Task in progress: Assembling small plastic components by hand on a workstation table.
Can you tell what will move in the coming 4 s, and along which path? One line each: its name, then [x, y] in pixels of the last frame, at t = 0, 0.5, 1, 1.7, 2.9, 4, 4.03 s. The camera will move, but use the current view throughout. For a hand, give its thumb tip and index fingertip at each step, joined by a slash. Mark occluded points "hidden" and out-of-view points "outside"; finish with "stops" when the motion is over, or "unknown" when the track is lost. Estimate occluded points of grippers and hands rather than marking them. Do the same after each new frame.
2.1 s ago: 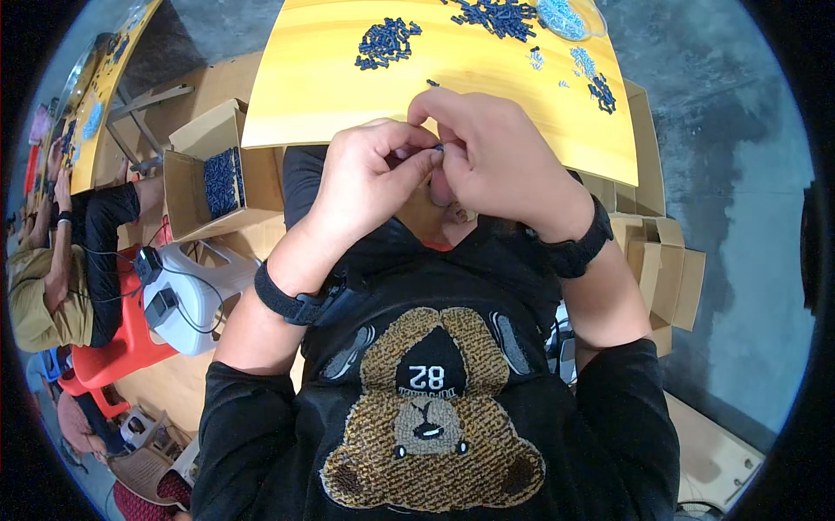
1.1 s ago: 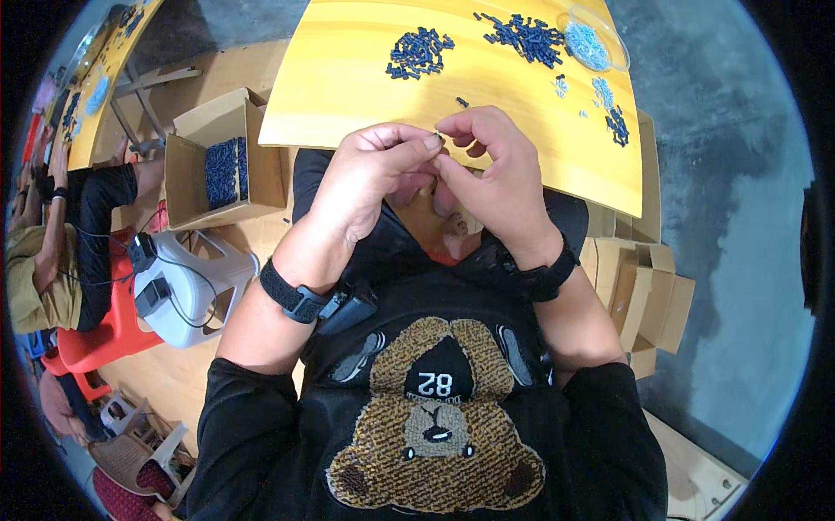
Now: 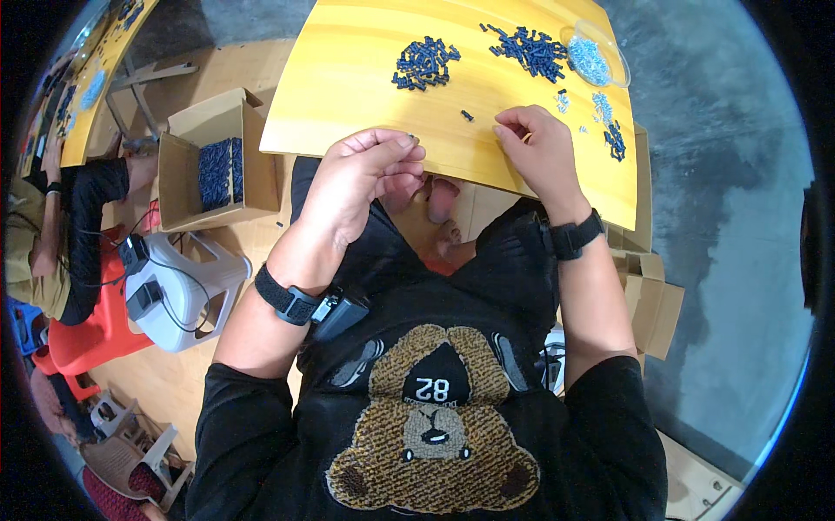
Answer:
small dark blue plastic housing: [415, 139] [417, 138] [415, 135] [411, 128] [469, 141] [489, 178] [489, 179]
small dark blue plastic connector: [467, 116] [468, 111] [461, 106] [465, 109] [485, 160] [509, 183] [508, 183]
left hand: [403, 138]/[413, 141] [408, 140]/[416, 140] [410, 136]/[417, 139] [406, 130]/[411, 133] [465, 150]/[465, 143] [478, 179]/[483, 179] [478, 180]/[483, 179]
right hand: [502, 128]/[504, 119] [478, 117]/[480, 116] [469, 112]/[473, 110] [470, 112]/[477, 112] [485, 159]/[475, 160] [513, 178]/[505, 164] [513, 178]/[506, 164]

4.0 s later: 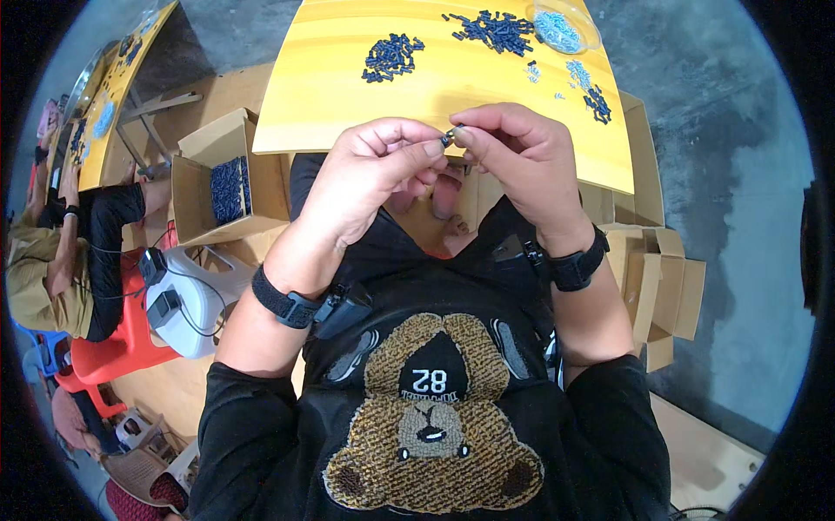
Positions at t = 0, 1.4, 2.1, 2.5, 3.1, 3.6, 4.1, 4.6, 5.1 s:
small dark blue plastic housing: [445, 141] [431, 122] [445, 123] [445, 144] [432, 166] [430, 162] hidden hidden hidden
small dark blue plastic connector: [450, 133] [436, 115] [446, 118] [445, 139] hidden hidden hidden hidden hidden
left hand: [433, 142]/[441, 143] [421, 123]/[429, 126] [435, 121]/[451, 123] [436, 144]/[449, 146] [425, 167]/[439, 171] [426, 164]/[438, 165] [429, 159]/[439, 157] [431, 151]/[437, 148] [303, 172]/[316, 173]
right hand: [467, 136]/[460, 125] [442, 136]/[437, 113] [447, 142]/[451, 113] [446, 161]/[448, 133] [439, 178]/[453, 173] [439, 174]/[449, 172] [439, 171]/[447, 167] [440, 164]/[446, 160] [459, 159]/[465, 159]

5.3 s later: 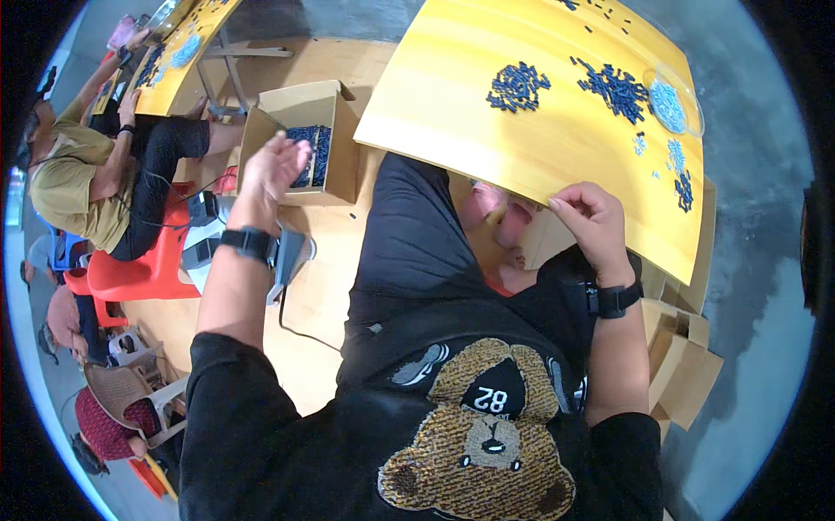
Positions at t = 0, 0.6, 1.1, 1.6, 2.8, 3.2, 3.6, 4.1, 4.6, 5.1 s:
left hand: [287, 134]/[299, 140] [459, 78]/[464, 71] [511, 122]/[518, 116] [512, 121]/[516, 117] [510, 135]/[516, 128] [511, 134]/[516, 129] [562, 152]/[568, 148] [554, 155]/[556, 151] stops
right hand: [556, 206]/[561, 207] [551, 206]/[555, 205] [548, 208]/[552, 206] [545, 210]/[548, 207] [584, 90]/[582, 94] [581, 115]/[583, 116] [568, 161]/[571, 160] [573, 170]/[575, 161] [577, 173]/[581, 154] [582, 175]/[583, 160]

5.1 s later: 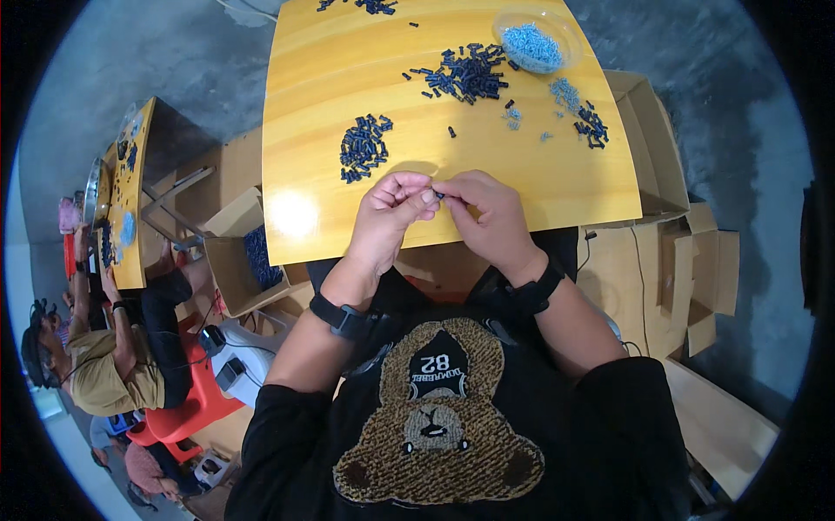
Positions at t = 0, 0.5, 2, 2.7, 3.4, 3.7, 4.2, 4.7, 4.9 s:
small dark blue plastic housing: [438, 195] [433, 195] [425, 187] [425, 185] [427, 186] [429, 186] [437, 194] stops
tiny light blue plastic insert: hidden hidden hidden hidden hidden [487, 172] [437, 195] stops
left hand: [427, 194]/[426, 182] [428, 199]/[425, 178] [420, 193]/[425, 188] [423, 194]/[427, 189] [425, 197]/[428, 188] [427, 197]/[428, 188] [434, 205]/[434, 194] [440, 210]/[439, 200] [435, 205]/[436, 199]
right hand: [451, 202]/[444, 188] [445, 208]/[440, 197] [518, 161]/[520, 158] [516, 115]/[515, 113] [505, 183]/[506, 180] [492, 178]/[493, 176] [447, 197]/[446, 190] [450, 199]/[445, 197] [443, 193]/[437, 192]

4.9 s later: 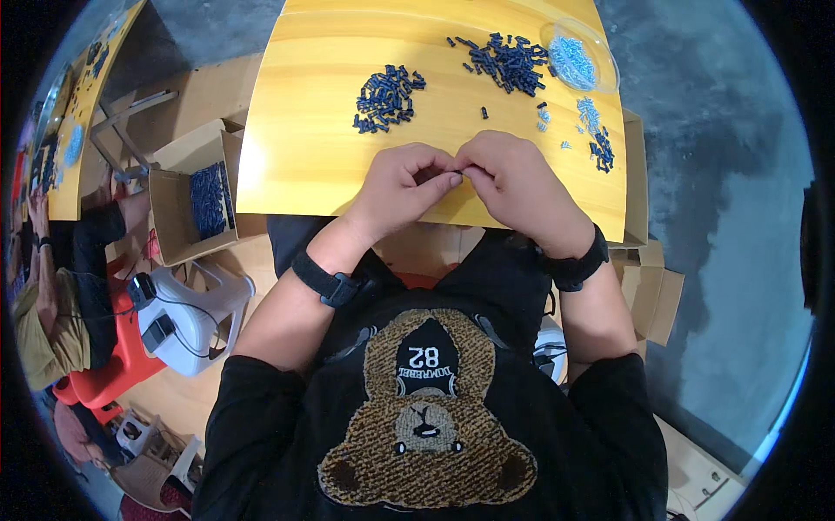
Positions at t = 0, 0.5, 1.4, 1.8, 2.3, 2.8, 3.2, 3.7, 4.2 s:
small dark blue plastic housing: [455, 166] [457, 164] [469, 171] [471, 180] [446, 154] [445, 162] [448, 162] stops
small dark blue plastic connector: [484, 112] [484, 112] [484, 112] [484, 112] [484, 112] [482, 113] [475, 129] [464, 156] [458, 165]
left hand: [452, 180]/[452, 174] [452, 175]/[454, 168] [464, 169]/[467, 170] [462, 176]/[468, 175] [441, 158]/[445, 155] [441, 165]/[447, 163] [444, 167]/[449, 164] stops
right hand: [474, 170]/[466, 168] [470, 162]/[468, 154] [469, 186]/[476, 162] [473, 190]/[479, 176] [492, 129]/[499, 121] [486, 114]/[491, 112] [498, 116]/[501, 119] [468, 159]/[466, 160] [470, 169]/[466, 163]

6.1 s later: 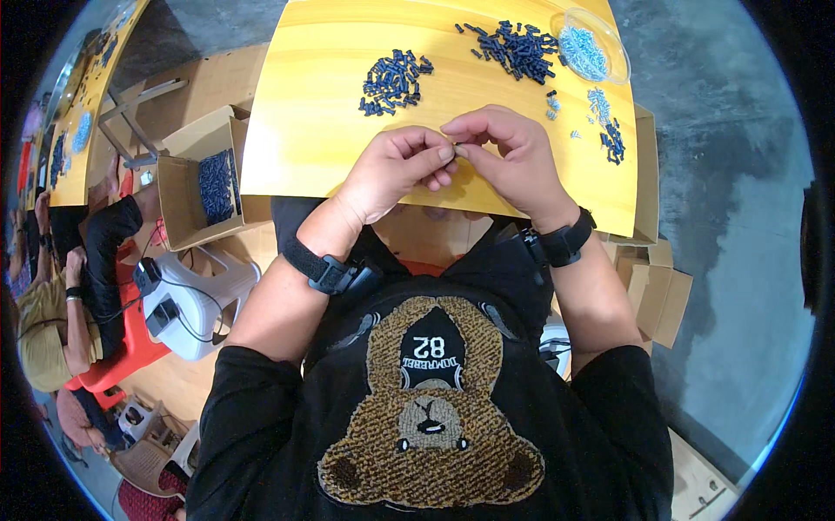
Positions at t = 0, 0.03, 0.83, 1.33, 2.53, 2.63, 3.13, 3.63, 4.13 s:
small dark blue plastic housing: [453, 147] [453, 148] [457, 153] [454, 154] [465, 169] [466, 172] [469, 175] [467, 186] [477, 193]
small dark blue plastic connector: hidden hidden [458, 147] [457, 149] hidden hidden [471, 170] [468, 182] [481, 190]
left hand: [447, 150]/[453, 156] [446, 150]/[453, 156] [451, 157]/[456, 159] [450, 161]/[457, 153] [456, 168]/[461, 169] [456, 169]/[461, 172] [461, 179]/[468, 181] [458, 186]/[464, 188] [476, 200]/[478, 196]
right hand: [466, 148]/[450, 133] [465, 149]/[449, 134] [465, 150]/[464, 146] [465, 148]/[465, 145] [458, 191]/[470, 162] [460, 192]/[473, 165] [469, 193]/[476, 167] [467, 199]/[473, 178] [478, 212]/[488, 186]

